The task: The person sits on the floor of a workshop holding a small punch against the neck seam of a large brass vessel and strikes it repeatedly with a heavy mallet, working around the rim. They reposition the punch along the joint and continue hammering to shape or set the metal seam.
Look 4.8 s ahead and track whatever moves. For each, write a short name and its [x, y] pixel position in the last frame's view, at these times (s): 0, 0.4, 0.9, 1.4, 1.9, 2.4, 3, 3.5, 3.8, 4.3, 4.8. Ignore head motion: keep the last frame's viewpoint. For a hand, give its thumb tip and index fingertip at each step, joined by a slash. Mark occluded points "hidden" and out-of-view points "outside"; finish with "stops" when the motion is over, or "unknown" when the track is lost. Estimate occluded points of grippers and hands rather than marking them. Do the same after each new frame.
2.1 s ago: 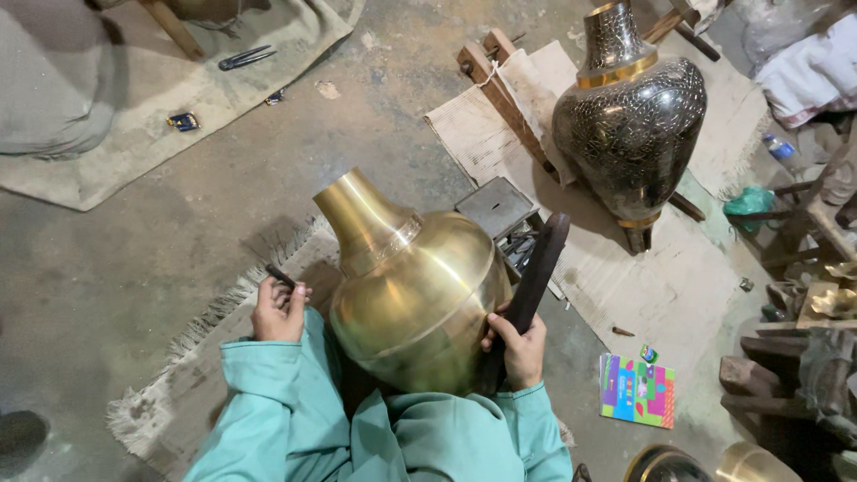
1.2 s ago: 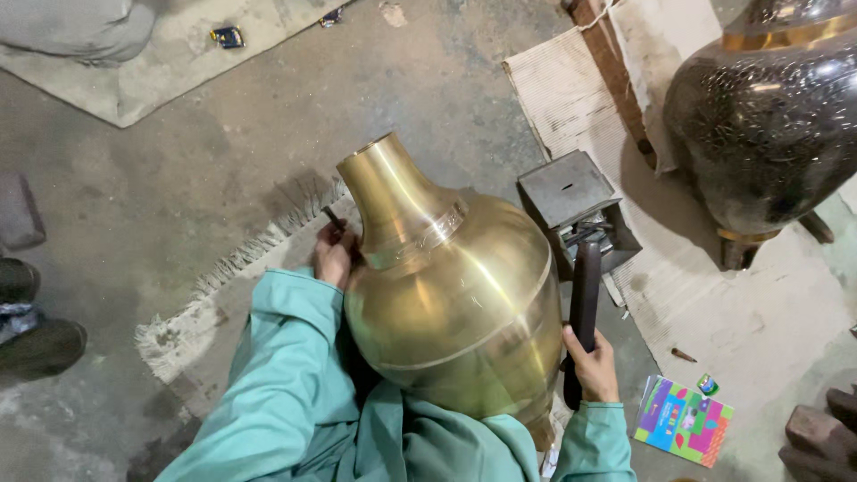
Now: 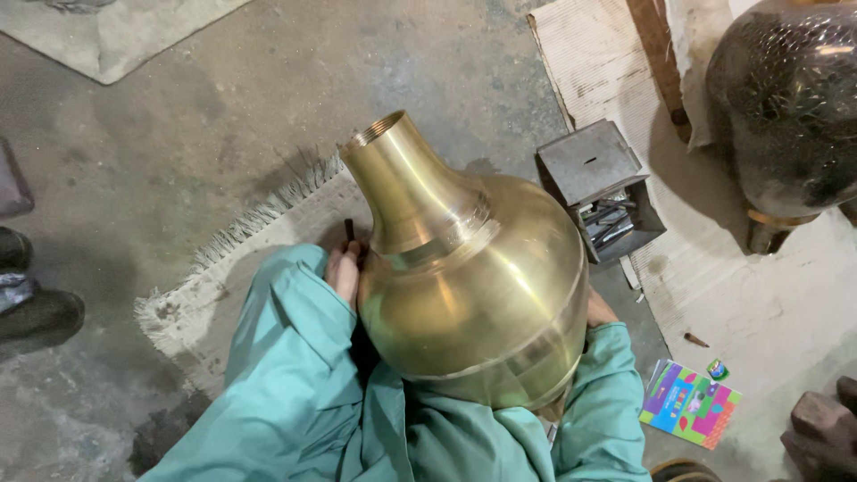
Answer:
small dark metal punch: [351, 237] [322, 201] [440, 190] [434, 197] [439, 195] [460, 201] [479, 214] [481, 228] [480, 227] stops
long dark wooden mallet bar: hidden [590, 260] [620, 232] [598, 185] [550, 145] [555, 193] [602, 210] [590, 223] [595, 224] stops
left hand: [360, 214]/[372, 220] [335, 210]/[336, 192] [439, 219]/[434, 191] [437, 222]/[433, 172] [437, 221]/[436, 177] [450, 223]/[459, 177] [456, 234]/[489, 202] [456, 245]/[500, 214] stops
right hand: [549, 271]/[546, 257] [566, 267]/[571, 255] [591, 267]/[609, 251] [589, 215]/[617, 187] [557, 182]/[575, 151] [572, 214]/[582, 180] [579, 227]/[593, 211] [583, 227]/[595, 211] [579, 236]/[587, 217] [586, 229]/[599, 215] [586, 236]/[593, 218]

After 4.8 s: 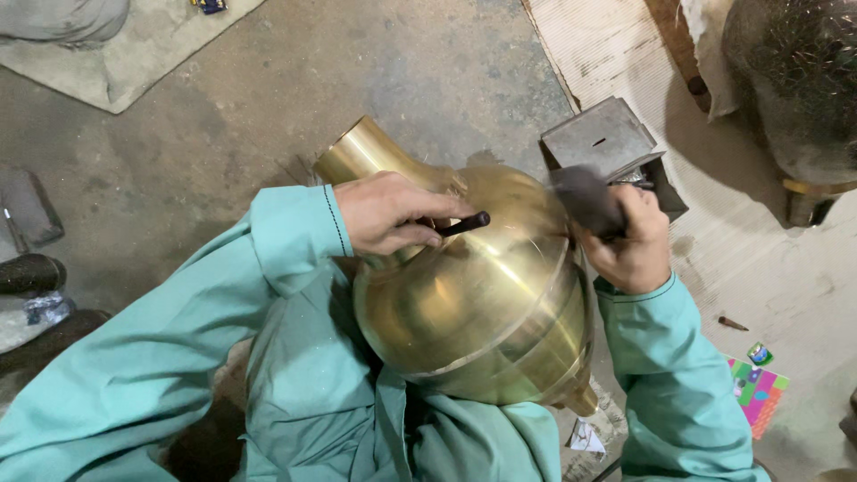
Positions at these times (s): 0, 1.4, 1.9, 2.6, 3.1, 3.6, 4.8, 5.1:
small dark metal punch: [458, 228] [469, 203] [468, 209] [465, 213] [455, 212] [441, 211] [401, 220] [395, 196]
long dark wooden mallet bar: [600, 214] [590, 202] [580, 210] [581, 205] [590, 196] [619, 167] [562, 177] [613, 155]
left hand: [437, 247]/[480, 213] [444, 226]/[483, 186] [447, 232]/[478, 194] [441, 232]/[475, 194] [436, 234]/[461, 195] [425, 236]/[446, 187] [403, 238]/[396, 206] [396, 229]/[396, 182]
right hand: [586, 225]/[590, 206] [586, 216]/[598, 201] [577, 223]/[582, 205] [577, 212]/[586, 203] [569, 208]/[584, 195] [572, 196]/[586, 188] [557, 190]/[563, 153] [568, 196]/[578, 176]

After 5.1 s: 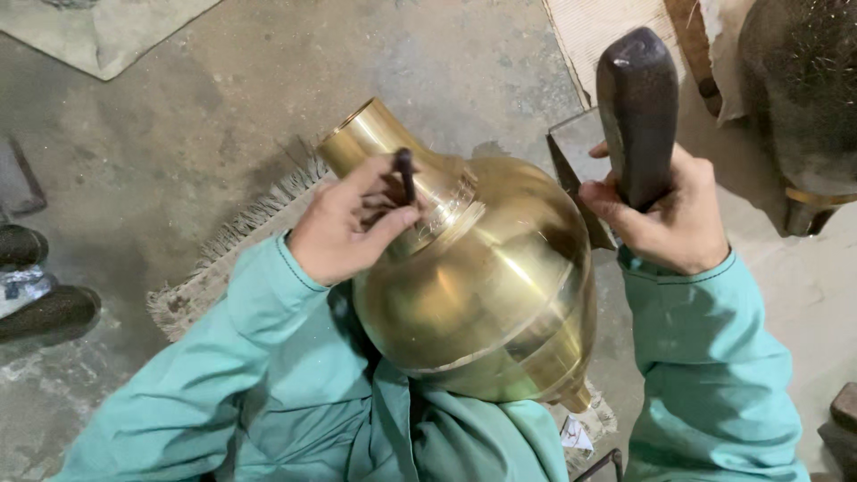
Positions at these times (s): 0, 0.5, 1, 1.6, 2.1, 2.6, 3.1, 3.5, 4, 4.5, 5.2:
small dark metal punch: [407, 181] [468, 208] [467, 212] [458, 218] [451, 219] [450, 221] [438, 215] [411, 211] [371, 231] [364, 244] [375, 228]
long dark wooden mallet bar: [640, 150] [604, 190] [622, 190] [615, 197] [632, 193] [613, 202] [620, 175] [590, 157] [465, 172] [485, 162] [453, 157]
left hand: [407, 216]/[409, 167] [443, 229]/[482, 190] [439, 231]/[477, 197] [434, 234]/[473, 200] [430, 239]/[462, 202] [429, 237]/[465, 203] [418, 238]/[442, 197] [406, 234]/[408, 192] [392, 242]/[377, 219] [394, 247]/[363, 217] [396, 240]/[387, 223]
right hand: [590, 190]/[600, 170] [598, 207]/[615, 190] [592, 212]/[598, 188] [582, 198]/[596, 185] [587, 210]/[592, 184] [578, 203]/[588, 196] [581, 205]/[590, 179] [567, 187]/[585, 161] [492, 166]/[497, 158] [468, 146]/[480, 154] [457, 146]/[460, 137]

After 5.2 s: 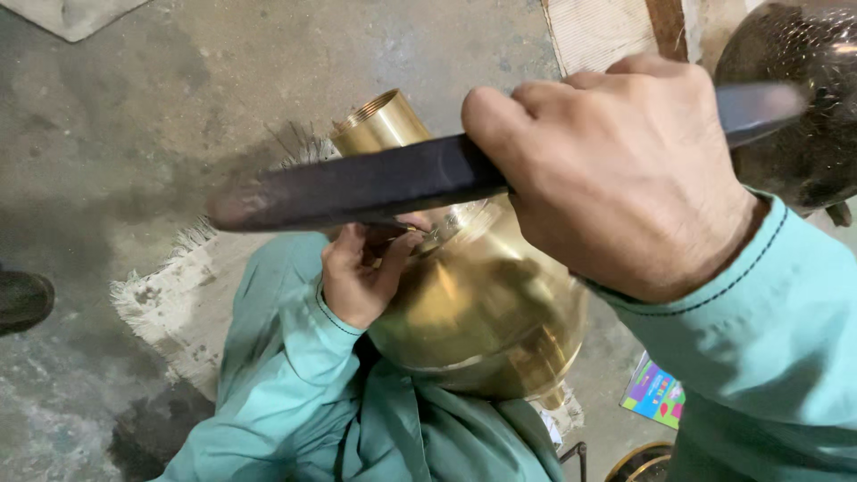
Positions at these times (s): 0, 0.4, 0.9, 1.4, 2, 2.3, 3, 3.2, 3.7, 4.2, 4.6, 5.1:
small dark metal punch: [388, 224] [418, 210] [459, 208] [488, 245] [469, 203] [421, 216] [431, 212] [450, 220] [456, 232] [471, 252] [466, 256] [462, 254]
long dark wooden mallet bar: [509, 161] [555, 154] [601, 185] [617, 243] [638, 245] [609, 235] [588, 168] [620, 175] [586, 227] [607, 257] [608, 260] [592, 259]
left hand: [408, 237]/[401, 219] [421, 230]/[424, 204] [443, 234]/[467, 190] [445, 242]/[500, 235] [453, 230]/[478, 194] [424, 235]/[430, 202] [430, 237]/[431, 199] [437, 243]/[450, 202] [445, 253]/[474, 215] [431, 245]/[495, 237] [424, 257]/[490, 240] [434, 264]/[484, 240]
right hand: [513, 150]/[520, 141] [565, 165]/[573, 137] [593, 207]/[604, 190] [617, 247]/[617, 218] [621, 247]/[627, 220] [614, 248]/[609, 221] [610, 191]/[606, 162] [600, 205]/[616, 182] [607, 224]/[615, 213] [594, 254]/[608, 229] [586, 254]/[602, 234] [583, 260]/[604, 235]

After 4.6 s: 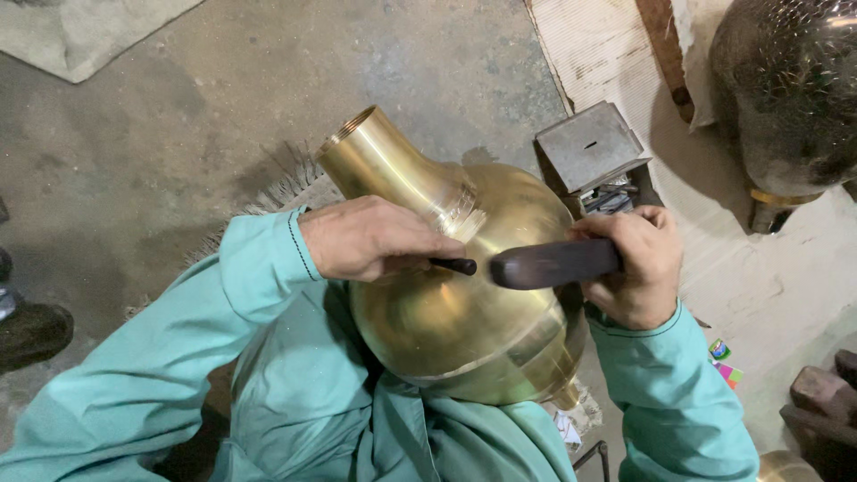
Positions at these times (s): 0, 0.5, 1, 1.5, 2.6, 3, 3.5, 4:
small dark metal punch: [449, 264] [442, 262] [437, 265] [422, 233] [449, 246] [439, 247] [422, 243] [406, 246]
long dark wooden mallet bar: [589, 258] [575, 259] [594, 263] [590, 232] [598, 244] [583, 241] [604, 221] [546, 217]
left hand: [409, 266]/[469, 247] [417, 273]/[461, 247] [405, 272]/[453, 250] [413, 257]/[434, 219] [418, 249]/[471, 228] [409, 257]/[455, 229] [408, 263]/[435, 233] [400, 263]/[411, 234]
right hand: [568, 253]/[581, 233] [567, 259]/[583, 233] [564, 251]/[583, 231] [595, 248]/[596, 216] [572, 241]/[584, 228] [582, 243]/[577, 215] [570, 225]/[578, 205] [551, 226]/[557, 197]

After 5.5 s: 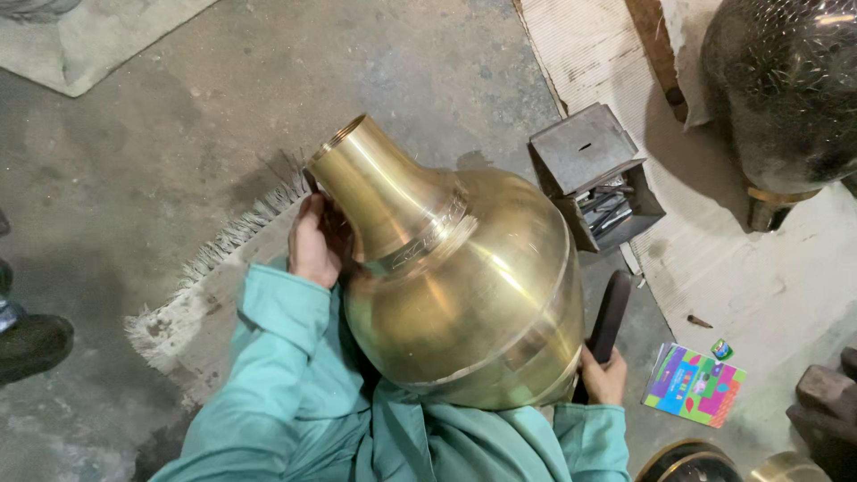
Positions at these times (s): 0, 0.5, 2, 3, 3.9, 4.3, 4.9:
small dark metal punch: [313, 187] [362, 113] [340, 189] [489, 187] [485, 190] [482, 198] [475, 198]
long dark wooden mallet bar: [603, 335] [595, 398] [630, 301] [611, 188] [595, 188] [578, 196] [568, 204]
left hand: [321, 174]/[337, 168] [342, 120]/[372, 112] [355, 219]/[356, 199] [462, 212]/[489, 177] [458, 217]/[484, 183] [452, 225]/[476, 189] [452, 226]/[473, 187]
right hand: [577, 330]/[583, 327] [576, 377]/[575, 371] [598, 306]/[605, 302] [573, 215]/[587, 210] [575, 201]/[594, 197] [568, 212]/[579, 196] [570, 220]/[578, 202]

